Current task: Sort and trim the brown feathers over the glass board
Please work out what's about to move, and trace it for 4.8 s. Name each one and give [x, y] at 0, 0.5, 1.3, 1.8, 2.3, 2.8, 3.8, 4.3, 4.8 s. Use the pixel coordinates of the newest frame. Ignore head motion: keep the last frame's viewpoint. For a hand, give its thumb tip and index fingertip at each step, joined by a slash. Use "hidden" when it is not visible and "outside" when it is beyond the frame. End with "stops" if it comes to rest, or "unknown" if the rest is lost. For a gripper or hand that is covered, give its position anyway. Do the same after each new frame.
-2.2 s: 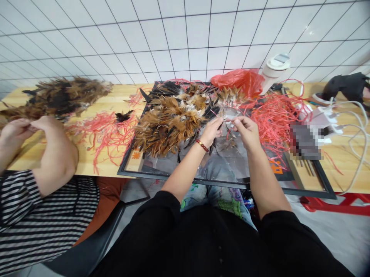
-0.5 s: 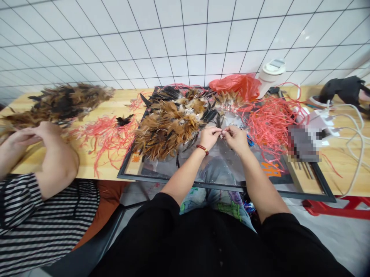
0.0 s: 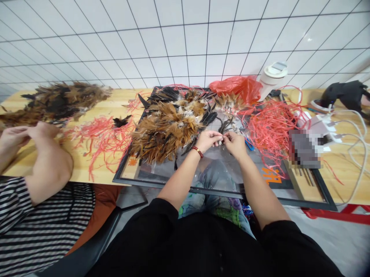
thin bunch of narrow dark feathers: [224, 126] [216, 124] [218, 125] [218, 124] [218, 123] [222, 124] [220, 125] [219, 123] [216, 125]
right hand: [224, 137]/[223, 139] [222, 136]/[222, 139] [224, 136]/[222, 136] [222, 137]/[222, 140] [222, 137]/[217, 133] [222, 135]/[221, 137] [223, 138]/[222, 139] [224, 136]/[224, 139] [224, 135]/[222, 131]

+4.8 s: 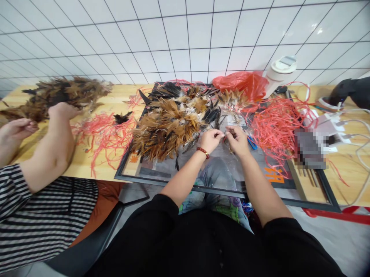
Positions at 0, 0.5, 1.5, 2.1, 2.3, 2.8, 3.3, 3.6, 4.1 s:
thin bunch of narrow dark feathers: [219, 122] [219, 122] [217, 122] [216, 121] [217, 121] [225, 121] [231, 123] stops
left hand: [222, 135]/[223, 137] [223, 135]/[223, 136] [218, 136]/[219, 137] [220, 135]/[217, 128] [218, 136]/[217, 128] [218, 136]/[221, 131] stops
right hand: [226, 133]/[224, 129] [226, 133]/[226, 135] [226, 134]/[226, 137] [227, 135]/[224, 137] [225, 136]/[223, 136] [223, 135]/[217, 135] [222, 136]/[221, 137] stops

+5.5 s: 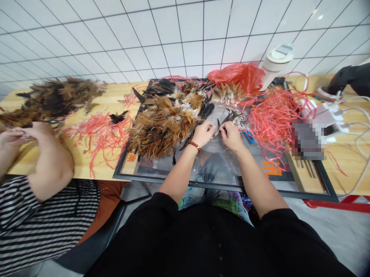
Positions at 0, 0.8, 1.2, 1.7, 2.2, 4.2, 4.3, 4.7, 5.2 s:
thin bunch of narrow dark feathers: [230, 117] [235, 115] [240, 108] [235, 111] [227, 104] hidden [246, 72] stops
left hand: [214, 129]/[215, 129] [216, 128]/[216, 125] [217, 126]/[217, 124] [221, 130]/[220, 126] [221, 130]/[217, 126] [223, 134]/[225, 134] [223, 134]/[225, 133] [221, 131]/[222, 129] [216, 128]/[217, 123]
right hand: [221, 129]/[220, 131] [226, 125]/[223, 123] [225, 124]/[225, 124] [224, 123]/[224, 128] [222, 125]/[221, 129] unknown

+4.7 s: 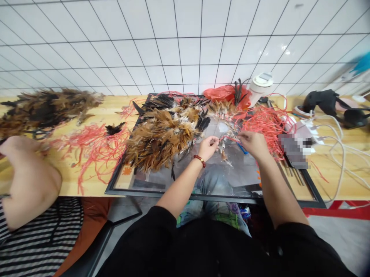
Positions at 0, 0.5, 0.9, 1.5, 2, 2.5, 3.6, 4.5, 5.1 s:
full bunch of broad black feathers: [203, 123] [203, 123] [203, 123] [204, 121] [206, 111] [204, 117] [239, 96] [247, 88] [247, 88]
left hand: [218, 143]/[219, 141] [213, 140]/[214, 136] [228, 142]/[226, 147] [224, 149]/[223, 147] [220, 147]/[223, 147] [217, 134]/[216, 138] [220, 139]/[217, 137] [219, 142]/[220, 140] [220, 143]/[224, 143]
right hand: [239, 138]/[237, 137] [236, 142]/[236, 147] [226, 146]/[225, 151] [194, 139]/[198, 138] [210, 133]/[212, 129] [213, 141]/[219, 138] [228, 128]/[228, 129] [247, 106]/[249, 105] [227, 151]/[225, 151]

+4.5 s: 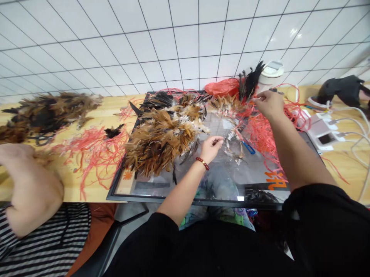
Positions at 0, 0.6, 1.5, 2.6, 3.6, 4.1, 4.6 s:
small bunch of grey-brown feathers: hidden hidden [231, 146] [226, 131] [222, 131] [223, 133] [218, 130]
left hand: [222, 142]/[224, 140] [224, 143]/[227, 143] [216, 134]/[214, 135] [223, 137]/[220, 139] [222, 141]/[222, 143] [223, 141]/[223, 145] [221, 137]/[219, 142]
right hand: [252, 101]/[255, 100] [232, 151]/[229, 151] [232, 145]/[233, 145] [228, 135]/[225, 132] [222, 140]/[223, 140] [224, 136]/[225, 139] [234, 137]/[229, 134]

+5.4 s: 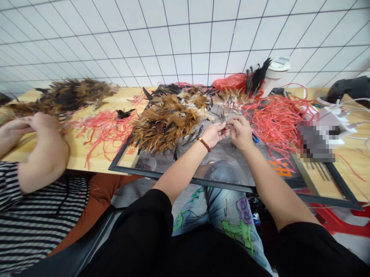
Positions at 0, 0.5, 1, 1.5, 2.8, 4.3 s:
left hand: [227, 123]/[227, 125] [221, 121]/[218, 122] [227, 125]/[225, 126] [230, 126]/[227, 128] [229, 125]/[222, 126] [229, 124]/[227, 127]
right hand: [230, 126]/[225, 125] [236, 134]/[240, 135] [233, 120]/[237, 125] [232, 118]/[234, 123] [228, 126]/[227, 123] [228, 121]/[230, 127]

